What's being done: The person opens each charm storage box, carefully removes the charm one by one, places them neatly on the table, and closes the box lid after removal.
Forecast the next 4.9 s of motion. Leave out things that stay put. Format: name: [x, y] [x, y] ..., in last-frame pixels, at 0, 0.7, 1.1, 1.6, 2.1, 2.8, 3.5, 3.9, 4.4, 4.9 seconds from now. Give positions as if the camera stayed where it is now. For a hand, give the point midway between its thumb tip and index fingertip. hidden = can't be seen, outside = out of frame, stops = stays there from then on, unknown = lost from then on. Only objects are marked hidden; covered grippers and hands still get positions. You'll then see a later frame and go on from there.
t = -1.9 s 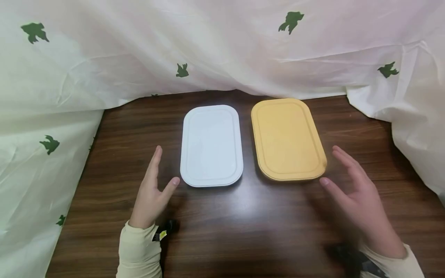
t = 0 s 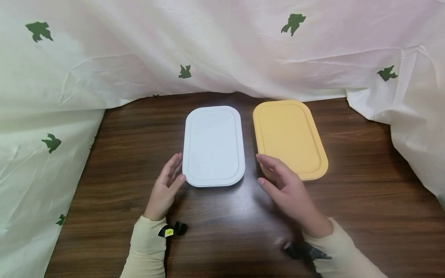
white plastic lid: [213, 147] [213, 147] [214, 146] [214, 146] [213, 144] [211, 144] [206, 139] [202, 136] [198, 134] [190, 133]
right hand: [263, 170] [247, 172] [245, 174] [245, 173] [249, 169] [246, 166] [220, 177] [210, 178] [206, 179] [198, 183]

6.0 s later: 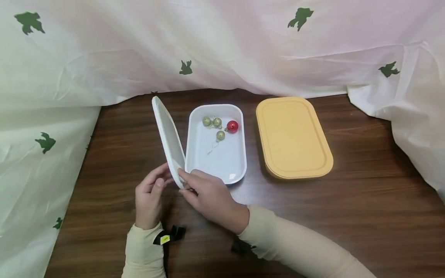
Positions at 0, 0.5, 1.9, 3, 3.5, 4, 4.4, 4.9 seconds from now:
white plastic lid: [169, 143] [164, 147] [163, 153] [167, 153] [170, 155] stops
left hand: [168, 170] [158, 172] [139, 177] [142, 179] [136, 180] [134, 178] [133, 171] [167, 164]
right hand: [179, 183] [169, 187] [218, 188] [276, 173] [282, 174] [281, 174] [282, 173] [285, 169]

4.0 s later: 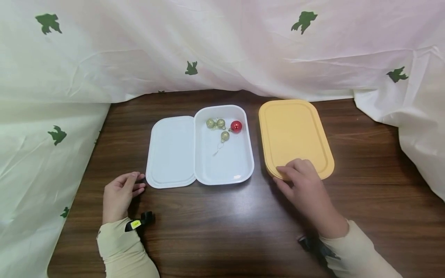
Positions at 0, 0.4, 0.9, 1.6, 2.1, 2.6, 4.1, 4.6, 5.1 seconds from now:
yellow plastic lid: [296, 139] [297, 138] [297, 135] [301, 130] [304, 124] [315, 118] [354, 127] [353, 132] [353, 136]
left hand: [137, 174] [137, 166] [169, 161] [233, 176] [270, 178] [294, 177] [309, 177] stops
right hand: [281, 176] [282, 174] [284, 171] [293, 162] [304, 157] [326, 149] [394, 143] unknown

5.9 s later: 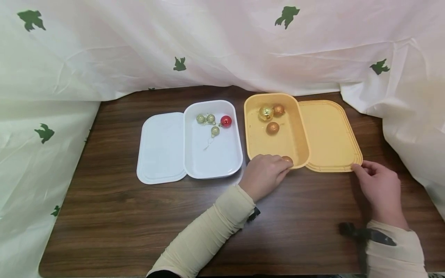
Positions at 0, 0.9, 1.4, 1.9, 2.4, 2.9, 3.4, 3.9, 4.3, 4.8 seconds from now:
left hand: [297, 168] [243, 131] [191, 117] [182, 123] [187, 127] [186, 126] [185, 127] [190, 125] stops
right hand: [365, 164] [365, 164] [365, 164] [365, 165] [365, 165] [364, 164] [365, 164] [357, 153] [304, 139] [247, 124]

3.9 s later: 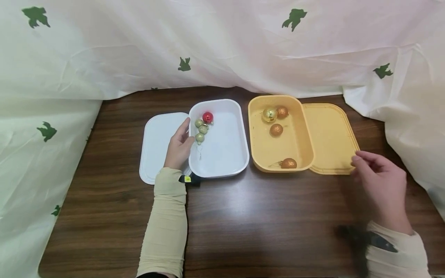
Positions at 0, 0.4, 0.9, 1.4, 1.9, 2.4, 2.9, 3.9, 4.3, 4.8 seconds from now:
shiny red ball charm: [208, 117] [208, 117] [208, 117] [208, 117] [208, 117] [202, 115] [203, 113] [192, 119] [203, 144] [208, 167]
right hand: [361, 156] [309, 141] [253, 125] [222, 112] [211, 106] [216, 115] [217, 115] [214, 121] [222, 150] [222, 177]

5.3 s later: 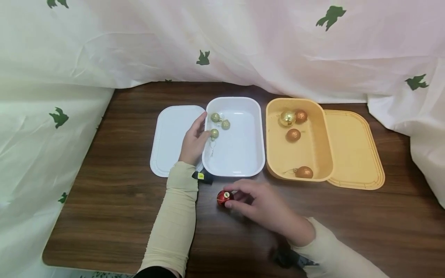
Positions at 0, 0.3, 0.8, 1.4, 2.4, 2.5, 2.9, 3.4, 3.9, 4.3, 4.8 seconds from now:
shiny red ball charm: [225, 198] [222, 203] [225, 196] [225, 189] [225, 190] [226, 190] [228, 189] [229, 189] [231, 192] stops

